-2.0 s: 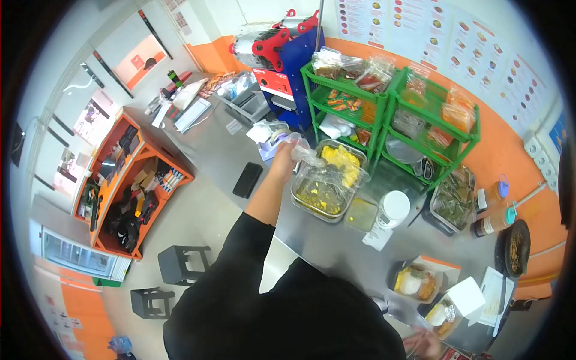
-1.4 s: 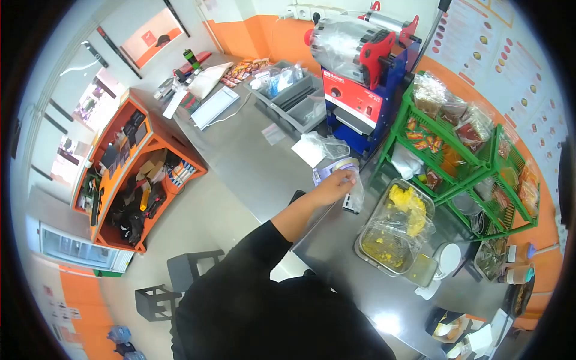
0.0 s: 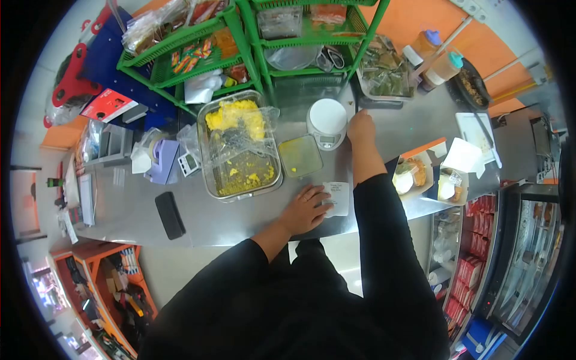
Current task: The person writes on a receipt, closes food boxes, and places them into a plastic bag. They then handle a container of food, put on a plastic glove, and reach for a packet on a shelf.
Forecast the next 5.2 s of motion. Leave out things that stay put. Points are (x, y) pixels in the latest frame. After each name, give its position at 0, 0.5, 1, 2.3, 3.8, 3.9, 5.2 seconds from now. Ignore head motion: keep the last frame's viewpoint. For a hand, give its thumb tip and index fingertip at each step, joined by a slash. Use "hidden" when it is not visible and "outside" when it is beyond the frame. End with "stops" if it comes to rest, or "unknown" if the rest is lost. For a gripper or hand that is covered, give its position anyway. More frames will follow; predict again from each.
black pen: (356, 105) (346, 204) (347, 207) (354, 211) (360, 185) stops
left hand: (322, 212)/(332, 199) (324, 214)/(324, 186) (323, 214)/(323, 185) (323, 213)/(323, 185) (315, 204)/(319, 184) (311, 203)/(319, 188) (400, 174)/(388, 176)
right hand: (353, 113)/(361, 112) (326, 205)/(329, 201) (329, 201)/(331, 199) (336, 206)/(338, 204) (358, 200)/(368, 205) (378, 206)/(385, 210) (435, 174)/(424, 173)

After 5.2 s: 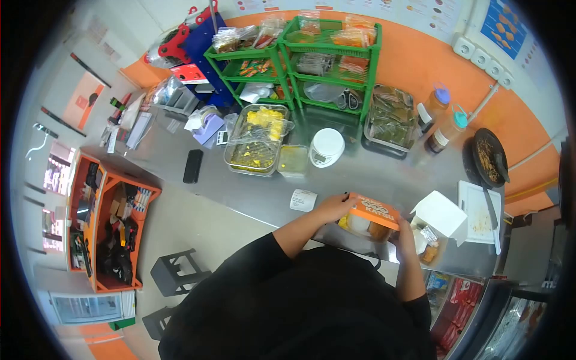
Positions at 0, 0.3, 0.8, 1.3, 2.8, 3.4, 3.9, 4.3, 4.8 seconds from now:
orange Mang Katsu food box: (372, 217) (367, 219) (368, 218) (370, 220) (381, 224) stops
left hand: (357, 196)/(353, 200) (351, 204)/(350, 198) (353, 210)/(348, 204) (358, 228)/(370, 207) (414, 232)/(412, 215) (421, 232)/(404, 228) (422, 241)/(408, 240) (412, 263)/(426, 241) (412, 263)/(431, 241)
right hand: (400, 216)/(394, 215) (392, 223)/(392, 217) (390, 224)/(393, 214) (374, 234)/(387, 211) (451, 244)/(452, 240) (443, 249)/(438, 253) (440, 242)/(437, 244) (434, 264)/(438, 243) (430, 268)/(431, 251)

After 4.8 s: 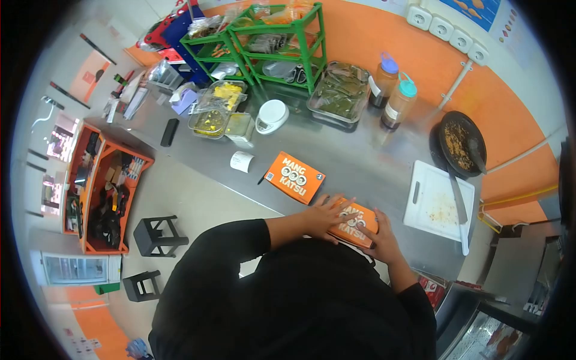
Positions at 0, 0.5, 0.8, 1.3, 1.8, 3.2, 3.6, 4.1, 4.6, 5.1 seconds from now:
orange Mang Katsu food box: (294, 177) (294, 177) (294, 177) (301, 187) (184, 170) (138, 114) stops
orange Mang Katsu food box: (354, 223) (309, 177) (288, 172) (299, 173) (176, 157) (135, 109) stops
left hand: (336, 235)/(358, 214) (287, 185)/(307, 146) (261, 166)/(261, 149) (277, 159)/(290, 162) (161, 159)/(182, 159) (133, 117)/(132, 106) stops
right hand: (359, 246)/(357, 225) (320, 205)/(322, 174) (301, 190)/(317, 162) (323, 172)/(323, 163) (197, 144)/(200, 145) (178, 104)/(183, 104) (179, 101)/(181, 102) (187, 109)/(189, 112) (146, 109)/(149, 105) (136, 113)/(139, 110)

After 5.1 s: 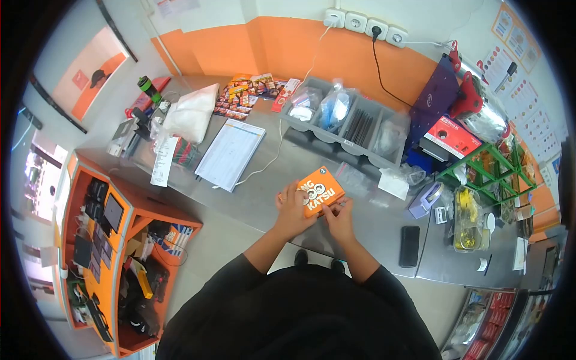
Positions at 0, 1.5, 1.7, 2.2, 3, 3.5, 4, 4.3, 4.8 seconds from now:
white paper receipt: (482, 265) (482, 265) (482, 265) (482, 265) (482, 265) (482, 265) (475, 262) (479, 236) (335, 216)
orange Mang Katsu food box: (326, 205) (320, 196) (318, 195) (318, 195) (317, 196) (321, 198) (335, 208) (344, 214) (334, 215)
orange Mang Katsu food box: (317, 191) (280, 169) stops
left hand: (316, 213)/(306, 195) (321, 216)/(318, 202) (316, 214)/(313, 201) (315, 213)/(313, 204) (318, 214)/(319, 204) (312, 215)/(316, 182) (325, 220)/(332, 188) (335, 225)/(342, 195) (327, 227)/(326, 208)
right hand: (325, 204)/(337, 199) (427, 202)/(425, 202) (420, 210)/(415, 211) (341, 207)/(348, 200) (322, 208)/(324, 200) (393, 218)/(395, 209) (479, 262)/(487, 263) (478, 232)/(480, 227) (340, 212)/(337, 198)

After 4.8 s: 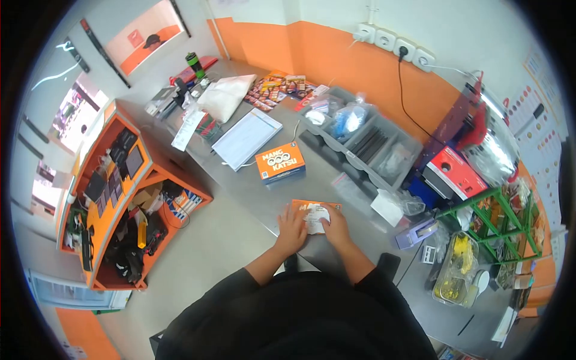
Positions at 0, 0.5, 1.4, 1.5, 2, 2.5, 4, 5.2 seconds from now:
clear plastic bag: hidden hidden hidden hidden hidden hidden (182, 106) (199, 94)
left hand: (304, 226)/(308, 207) (311, 228)/(315, 211) (310, 227)/(312, 210) (311, 228)/(313, 211) (309, 228)/(312, 211) (309, 228)/(313, 211) (203, 278)/(212, 278) (166, 238)/(166, 240)
right hand: (321, 216)/(322, 202) (403, 232)/(406, 234) (392, 233)/(391, 234) (378, 224)/(378, 221) (317, 198)/(307, 190) (316, 200)/(311, 194) (220, 134)/(217, 121) (223, 78)/(224, 80)

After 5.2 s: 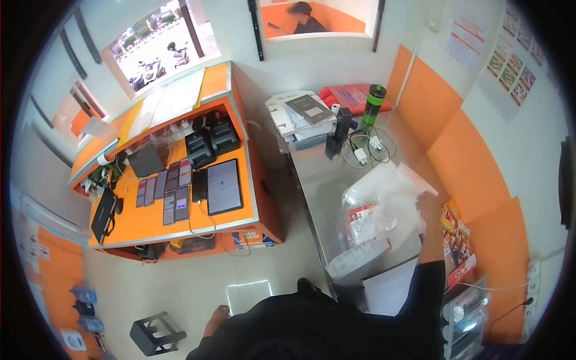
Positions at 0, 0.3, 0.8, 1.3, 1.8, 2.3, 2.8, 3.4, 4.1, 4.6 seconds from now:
clear plastic bag: (396, 207) (400, 207) (183, 320) (214, 325) outside outside outside outside outside outside
left hand: (229, 308)/(227, 304) (242, 273)/(240, 265) (199, 279)/(217, 254) (162, 296)/(196, 279) (230, 305)/(238, 308) (288, 339)/(291, 338) outside outside outside outside
right hand: (423, 193)/(421, 194) (435, 173)/(426, 168) (250, 264)/(247, 280) (308, 280)/(304, 285) outside/(345, 349) outside outside outside outside outside

